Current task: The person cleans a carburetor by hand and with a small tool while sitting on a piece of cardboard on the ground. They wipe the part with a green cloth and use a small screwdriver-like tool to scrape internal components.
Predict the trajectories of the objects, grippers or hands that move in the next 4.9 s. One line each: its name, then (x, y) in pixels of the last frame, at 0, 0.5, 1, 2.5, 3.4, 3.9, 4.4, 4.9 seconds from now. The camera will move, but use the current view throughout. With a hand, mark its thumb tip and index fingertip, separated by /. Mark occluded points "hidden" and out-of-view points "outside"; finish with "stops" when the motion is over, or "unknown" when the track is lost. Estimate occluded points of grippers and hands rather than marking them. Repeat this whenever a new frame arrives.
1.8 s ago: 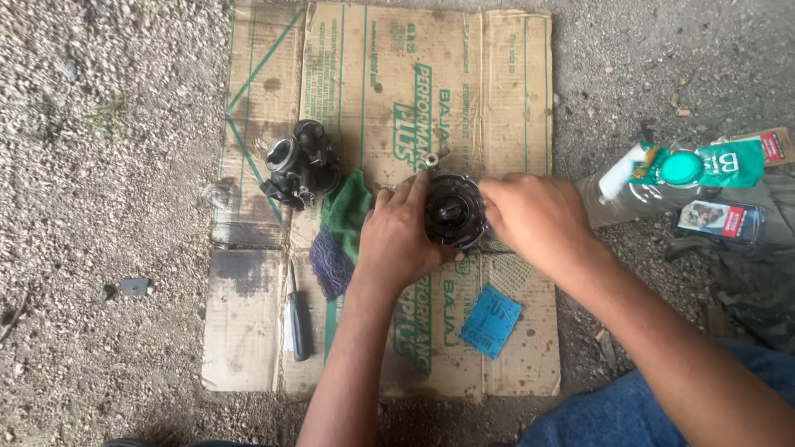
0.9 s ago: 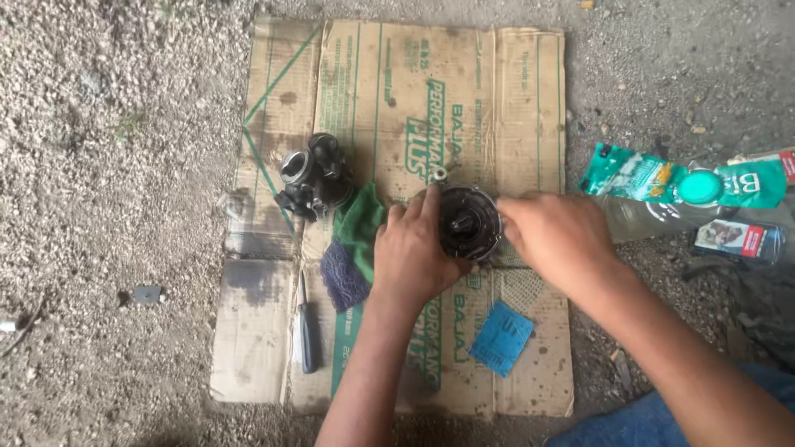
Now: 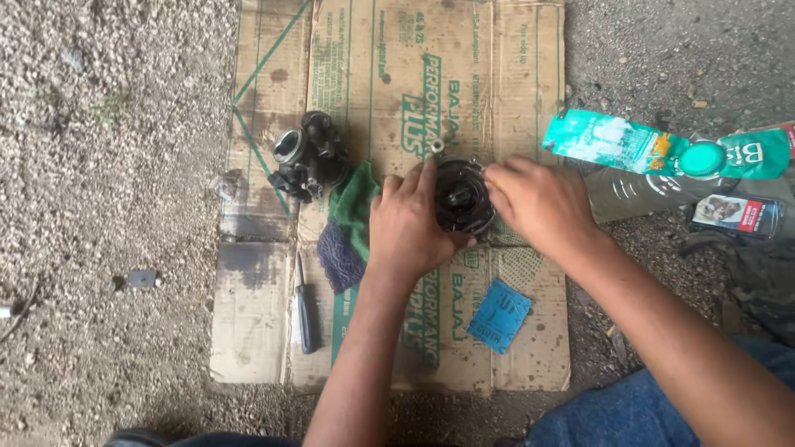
small yellow screwdriver: hidden (493, 180) (491, 183) hidden hidden (509, 170) (520, 200) (511, 198)
left hand: (466, 247)/(426, 158) (465, 244)/(421, 154) (462, 247)/(427, 153) (467, 250)/(430, 155) (469, 248)/(431, 157) (476, 242)/(416, 160) stops
right hand: (491, 189)/(489, 173) (499, 191)/(494, 175) (492, 193)/(499, 183) (500, 188)/(506, 185) (502, 196)/(501, 182) (510, 180)/(515, 169) (514, 211)/(512, 201) (513, 213)/(514, 210)

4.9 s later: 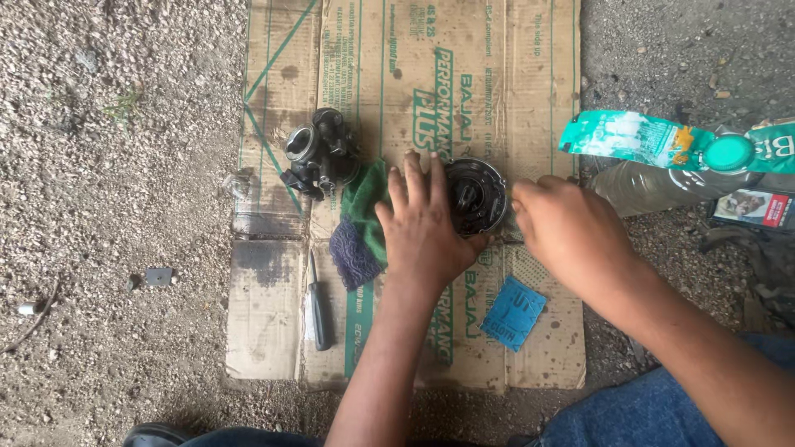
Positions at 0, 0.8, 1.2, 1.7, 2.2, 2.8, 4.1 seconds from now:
small yellow screwdriver: (522, 196) (507, 193) hidden hidden hidden hidden (493, 175)
left hand: (487, 242)/(427, 155) (487, 237)/(432, 159) (486, 237)/(431, 158) (486, 236)/(431, 159) (491, 232)/(426, 159) (494, 222)/(419, 160) (496, 219)/(421, 161)
right hand: (523, 211)/(525, 208) (511, 193)/(515, 189) (508, 193)/(514, 190) (510, 196)/(516, 195) (519, 202)/(514, 194) (507, 202)/(506, 187) (502, 197)/(500, 183)

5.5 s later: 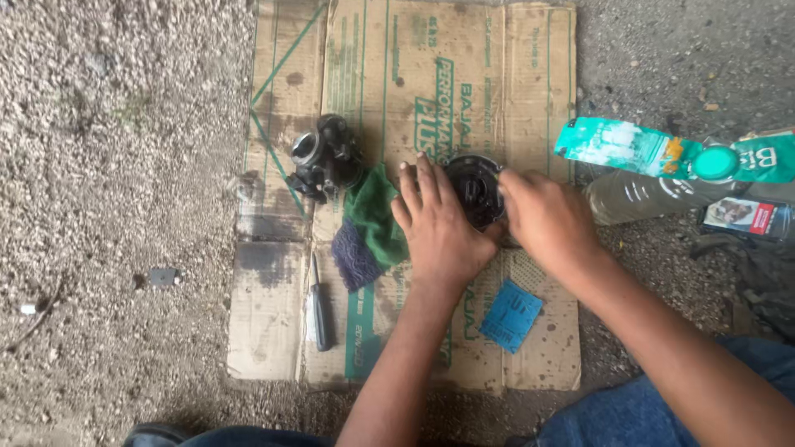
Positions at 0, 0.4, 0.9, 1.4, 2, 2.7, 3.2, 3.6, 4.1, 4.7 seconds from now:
small yellow screwdriver: hidden hidden hidden (522, 193) (513, 197) (505, 214) (514, 214) (535, 180) (532, 180) (526, 200)
green and purple cloth: (368, 226) (368, 226) (368, 226) (368, 226) (402, 211) (474, 213) (480, 199) (438, 230) (406, 225) (406, 225)
left hand: (499, 230)/(430, 164) (500, 231)/(430, 164) (500, 231)/(432, 166) (484, 199)/(415, 164) (394, 202)/(383, 196) (472, 205)/(468, 197) (451, 194)/(453, 185) (451, 244)/(378, 204) (513, 226)/(433, 156) (504, 240)/(445, 140)
right hand: (504, 190)/(506, 180) (518, 196)/(515, 183) (507, 192)/(508, 183) (530, 207)/(537, 196) (519, 210)/(524, 192) (511, 232)/(508, 211) (533, 233)/(539, 217) (543, 191)/(548, 173) (532, 190)/(533, 171) (528, 209)/(531, 195)

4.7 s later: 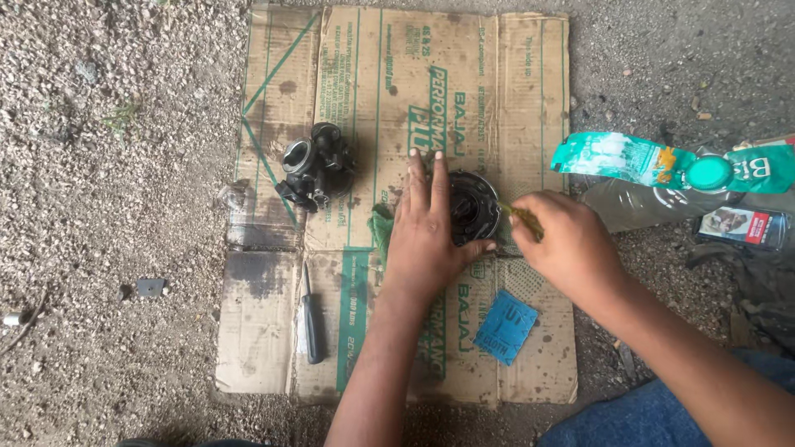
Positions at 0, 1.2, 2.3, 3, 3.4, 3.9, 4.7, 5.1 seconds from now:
small yellow screwdriver: (514, 212) (512, 212) (506, 208) (502, 204) (501, 204) (500, 205) (499, 201) (498, 198)
left hand: (493, 252)/(432, 151) (489, 252)/(444, 153) (452, 262)/(414, 209) (434, 230)/(410, 185) stops

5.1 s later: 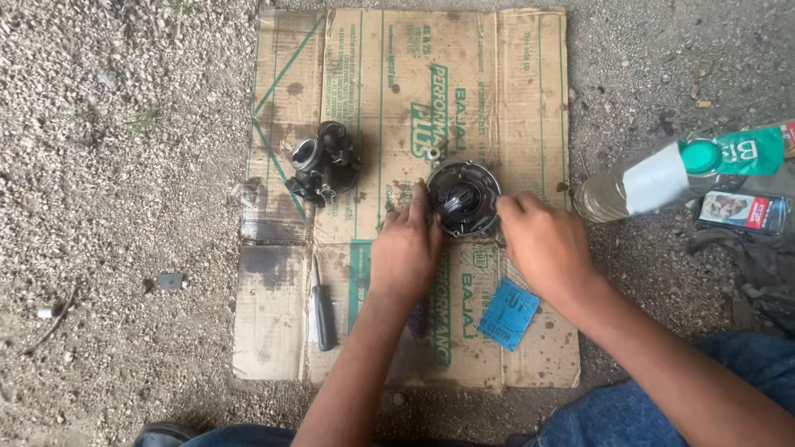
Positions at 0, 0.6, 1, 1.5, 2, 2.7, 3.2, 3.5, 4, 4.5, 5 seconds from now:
small yellow screwdriver: (497, 189) (496, 185) (496, 185) (494, 182) (484, 184) (489, 184) (486, 182) (492, 174) (494, 187) (494, 182) (506, 157)
green and purple cloth: (419, 318) (419, 318) (419, 318) (419, 318) (419, 318) (419, 318) (419, 318) (419, 318) (419, 318) (419, 318) (416, 256)
left hand: (437, 218)/(413, 177) (440, 219)/(413, 180) (438, 219)/(416, 179) (441, 219)/(418, 180) (439, 219)/(419, 179) (442, 220)/(419, 181) (447, 221)/(419, 183) (446, 220)/(419, 184) (449, 222)/(421, 183) (450, 223)/(422, 183) (417, 268)/(402, 235)
right hand: (506, 217)/(509, 206) (502, 198)/(507, 193) (498, 188)/(508, 191) (499, 190)/(510, 190) (489, 192)/(500, 193) (496, 192)/(506, 193) (492, 189)/(498, 190) (498, 189)/(503, 177) (497, 192)/(502, 193) (497, 188)/(499, 177) (515, 171)/(514, 158)

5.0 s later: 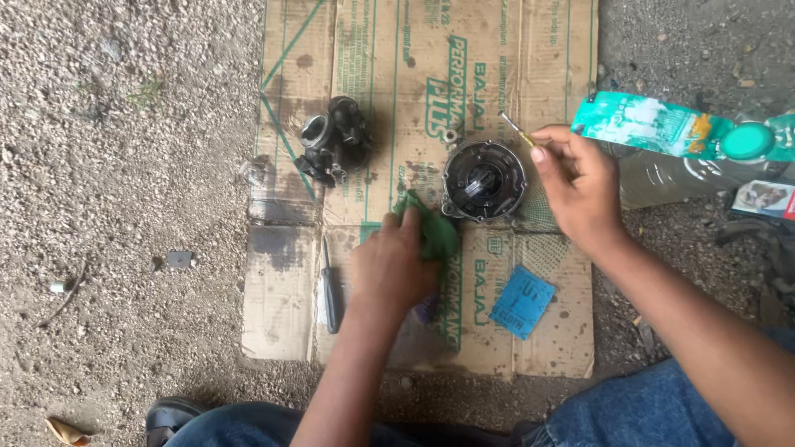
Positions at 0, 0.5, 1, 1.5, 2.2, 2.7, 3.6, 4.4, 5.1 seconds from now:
small yellow screwdriver: (527, 138) (489, 187) (502, 181) (514, 169) (509, 165) (511, 164) (502, 165) stops
green and purple cloth: (429, 242) (446, 191) (403, 185) (363, 234) stops
left hand: (428, 252)/(413, 218) (435, 192)/(440, 181) (391, 191)/(396, 191) (417, 183)/(383, 160) (454, 201)/(444, 159) (454, 201)/(445, 158) (452, 202)/(441, 156) stops
right hand: (536, 154)/(536, 139) (493, 196)/(491, 187) (510, 187)/(504, 179) (517, 178)/(517, 161) (520, 176)/(512, 158) (526, 174)/(517, 159) (519, 178)/(507, 159) (517, 170)/(521, 159) (508, 175)/(514, 167)

